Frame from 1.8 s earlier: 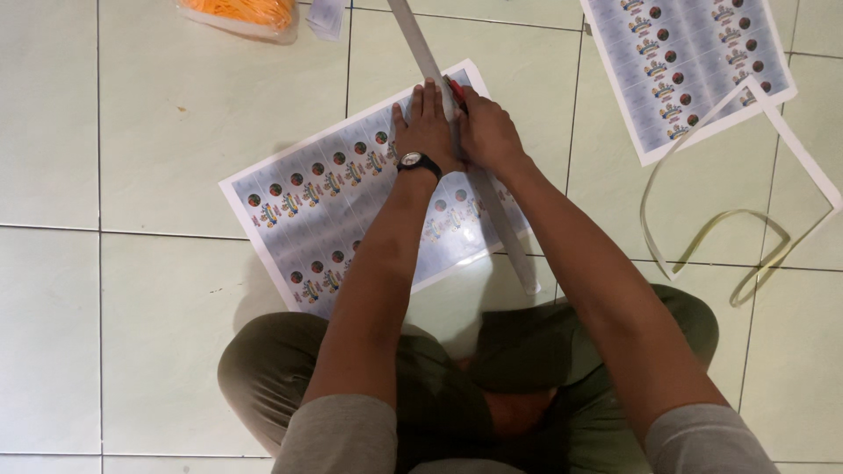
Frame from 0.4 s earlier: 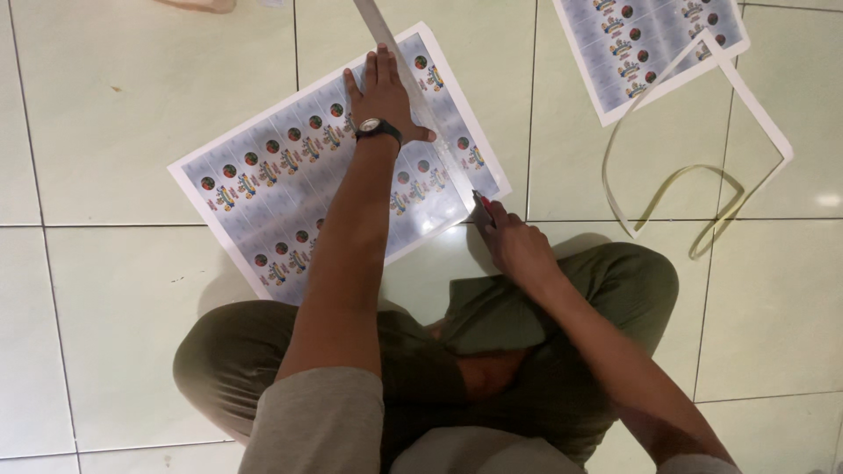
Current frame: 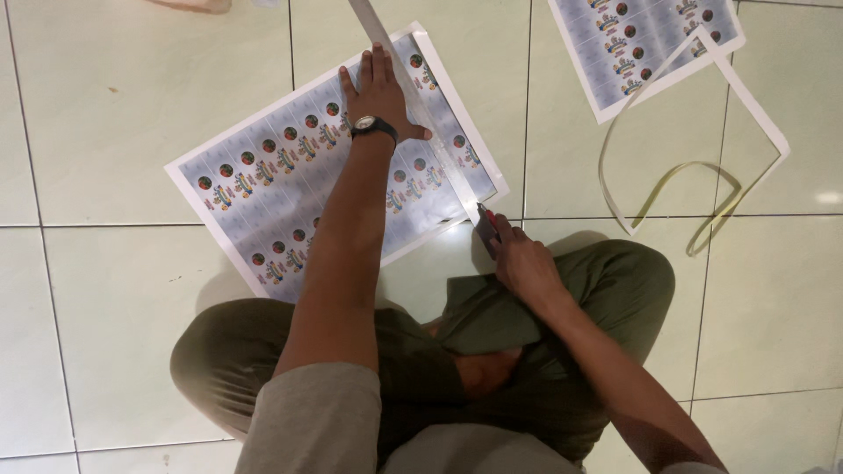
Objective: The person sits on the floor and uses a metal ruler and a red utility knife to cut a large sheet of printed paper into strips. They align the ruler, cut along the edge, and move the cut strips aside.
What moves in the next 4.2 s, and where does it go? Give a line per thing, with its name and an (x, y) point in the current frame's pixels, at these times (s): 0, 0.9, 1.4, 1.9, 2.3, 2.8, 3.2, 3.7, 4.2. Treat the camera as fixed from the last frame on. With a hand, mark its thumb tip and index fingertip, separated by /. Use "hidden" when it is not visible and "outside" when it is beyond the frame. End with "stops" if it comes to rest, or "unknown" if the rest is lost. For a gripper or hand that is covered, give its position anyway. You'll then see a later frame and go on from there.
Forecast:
red utility knife: (489, 219) (465, 219) (458, 226) stops
long metal ruler: (419, 112) (407, 104) (397, 99) (399, 96) (401, 97) (407, 102) stops
large printed paper sheet: (337, 182) (343, 178) (353, 169) stops
left hand: (432, 138)/(385, 53) (387, 189)/(331, 113) (397, 168)/(345, 102) (401, 95)/(373, 53) (401, 95)/(377, 54) stops
right hand: (495, 245)/(499, 219) (472, 240)/(480, 226) (470, 244)/(476, 227) (476, 247)/(472, 209) (476, 248)/(469, 225) stops

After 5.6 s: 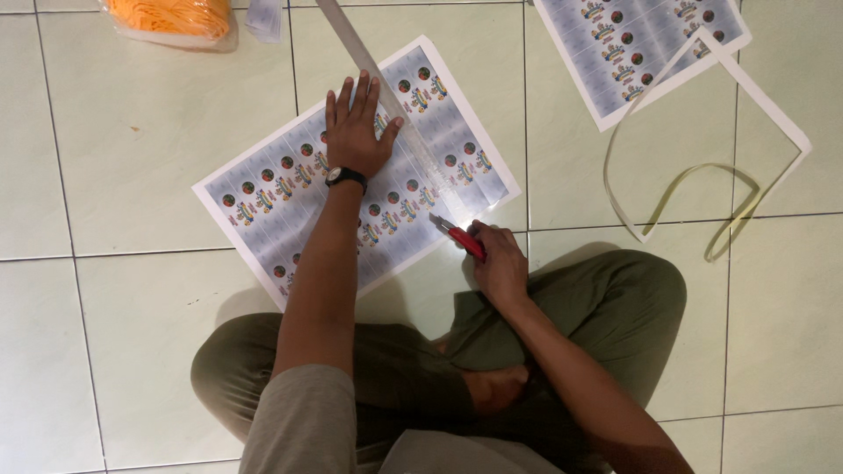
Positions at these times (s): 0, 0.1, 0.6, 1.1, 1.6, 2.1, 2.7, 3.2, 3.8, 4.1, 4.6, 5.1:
red utility knife: (465, 240) (466, 239) (467, 240) (466, 239) (465, 239) (463, 237) (466, 236) (477, 218) (401, 81) (400, 85) (395, 85) (434, 150)
left hand: (399, 117)/(377, 78) (399, 117)/(377, 79) (400, 117)/(377, 79) (399, 117)/(377, 78) (399, 116)/(377, 77) (399, 116)/(377, 77) (420, 154)/(376, 74) (420, 157)/(373, 73) (420, 158)/(373, 75) (420, 157)/(373, 76) (409, 151)/(375, 77) (422, 159)/(373, 78)
right hand: (480, 255)/(472, 229) (482, 256)/(473, 234) (480, 255)/(474, 234) (478, 251)/(472, 228) (477, 249)/(473, 232) (481, 252)/(472, 232) (478, 248)/(472, 229) (471, 226)/(478, 211) (404, 91)/(405, 84) (402, 94)/(401, 85) (401, 106)/(402, 89) (451, 177)/(443, 158)

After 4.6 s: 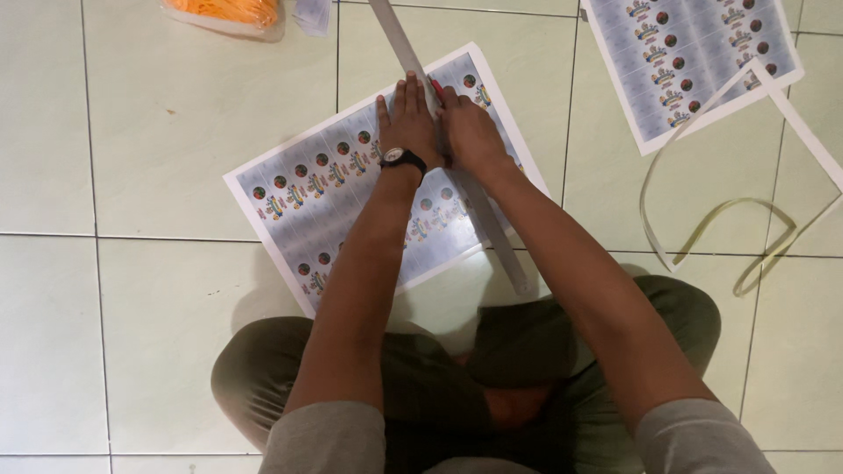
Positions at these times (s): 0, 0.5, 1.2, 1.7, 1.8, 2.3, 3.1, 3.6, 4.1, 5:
red utility knife: (439, 91) (471, 161) (482, 184) (497, 212) (503, 223) (510, 242) (501, 237) (501, 244) (499, 244) (490, 250)
long metal ruler: (445, 134) (444, 136) (442, 128) (445, 129) (445, 128) (445, 131) (442, 121) (434, 123) stops
large printed paper sheet: (389, 192) (389, 192) (389, 192) (389, 192) (389, 192) (389, 192) (387, 189) (399, 185) (406, 182) (409, 179)
left hand: (444, 158)/(418, 81) (458, 169)/(416, 82) (461, 178)/(435, 124) (464, 177)/(433, 131) (464, 176)/(432, 129) (463, 176)/(433, 129) (437, 177)/(406, 120) (428, 201)/(392, 133) (439, 187)/(399, 117) (441, 125)/(415, 78)
right hand: (441, 113)/(444, 95) (486, 190)/(479, 170) (486, 207)/(495, 187) (499, 237)/(502, 218) (503, 246)/(508, 225) (516, 268)/(522, 247) (505, 264)/(520, 251) (502, 264)/(514, 248) (496, 263)/(512, 245) (503, 273)/(503, 235)

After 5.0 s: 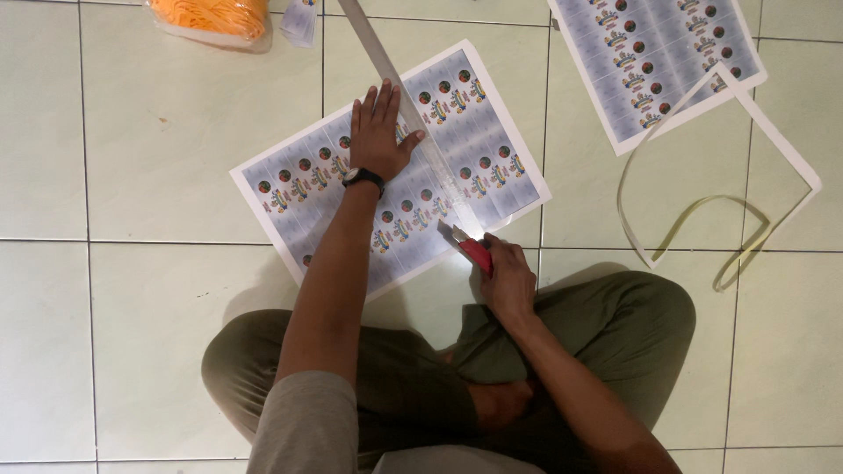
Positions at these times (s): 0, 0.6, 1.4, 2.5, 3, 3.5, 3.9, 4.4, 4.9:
red utility knife: (474, 250) (477, 252) (473, 254) (473, 249) (451, 123) (424, 96) (422, 97) (417, 96) (452, 164)
long metal ruler: (416, 126) (419, 128) (420, 130) (422, 127) (425, 139) stops
left hand: (424, 131)/(398, 87) (426, 134)/(398, 87) (428, 141)/(398, 88) (441, 171)/(398, 86) stops
right hand: (487, 273)/(486, 236) (490, 272)/(487, 237) (490, 274)/(487, 237) (490, 264)/(484, 239) (453, 134)/(458, 125) (428, 107)/(427, 93) (421, 106)/(421, 95) (421, 115)/(423, 105) (457, 188)/(453, 169)

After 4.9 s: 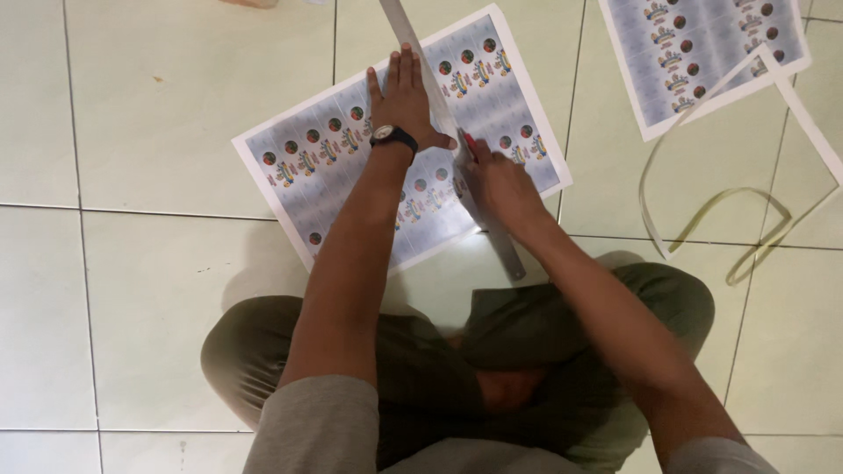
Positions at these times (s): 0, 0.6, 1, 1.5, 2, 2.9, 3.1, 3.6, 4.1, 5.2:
red utility knife: (470, 144) (503, 215) (508, 229) (509, 221) (502, 229) (495, 233) (496, 233) (490, 237) stops
large printed paper sheet: (402, 161) (402, 161) (402, 161) (402, 161) (409, 162) (426, 150) stops
left hand: (458, 147)/(414, 53) (456, 147)/(414, 52) (456, 147)/(413, 51) (457, 147)/(419, 56) (407, 194)/(370, 110) (431, 174)/(391, 95) (439, 117)/(404, 53) (438, 106)/(415, 57) stops
right hand: (474, 170)/(471, 149) (504, 241)/(509, 215) (512, 256)/(517, 232) (503, 249)/(519, 235) (502, 251)/(513, 233) (495, 252)/(508, 239) (493, 253)/(507, 232) (499, 257)/(500, 230) (498, 257)/(498, 228) (496, 257)/(499, 239)

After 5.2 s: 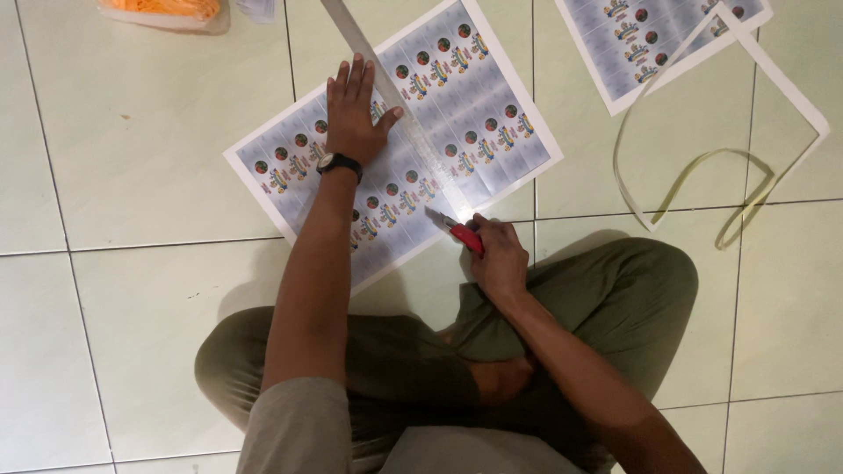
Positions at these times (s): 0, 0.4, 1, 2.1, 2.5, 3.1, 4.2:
red utility knife: (465, 236) (468, 233) (470, 233) (471, 231) (471, 230) (486, 186) (396, 70)
left hand: (398, 108)/(371, 63) (398, 106)/(371, 62) (399, 106)/(370, 61) (399, 107)/(370, 62) (399, 107)/(371, 62) (414, 134)/(368, 56) (413, 133)/(370, 58)
right hand: (476, 249)/(475, 231) (476, 249)/(474, 219) (480, 250)/(474, 218) (480, 248)/(475, 218) (480, 247)/(475, 218) (468, 200)/(477, 199) (395, 84)/(394, 62)

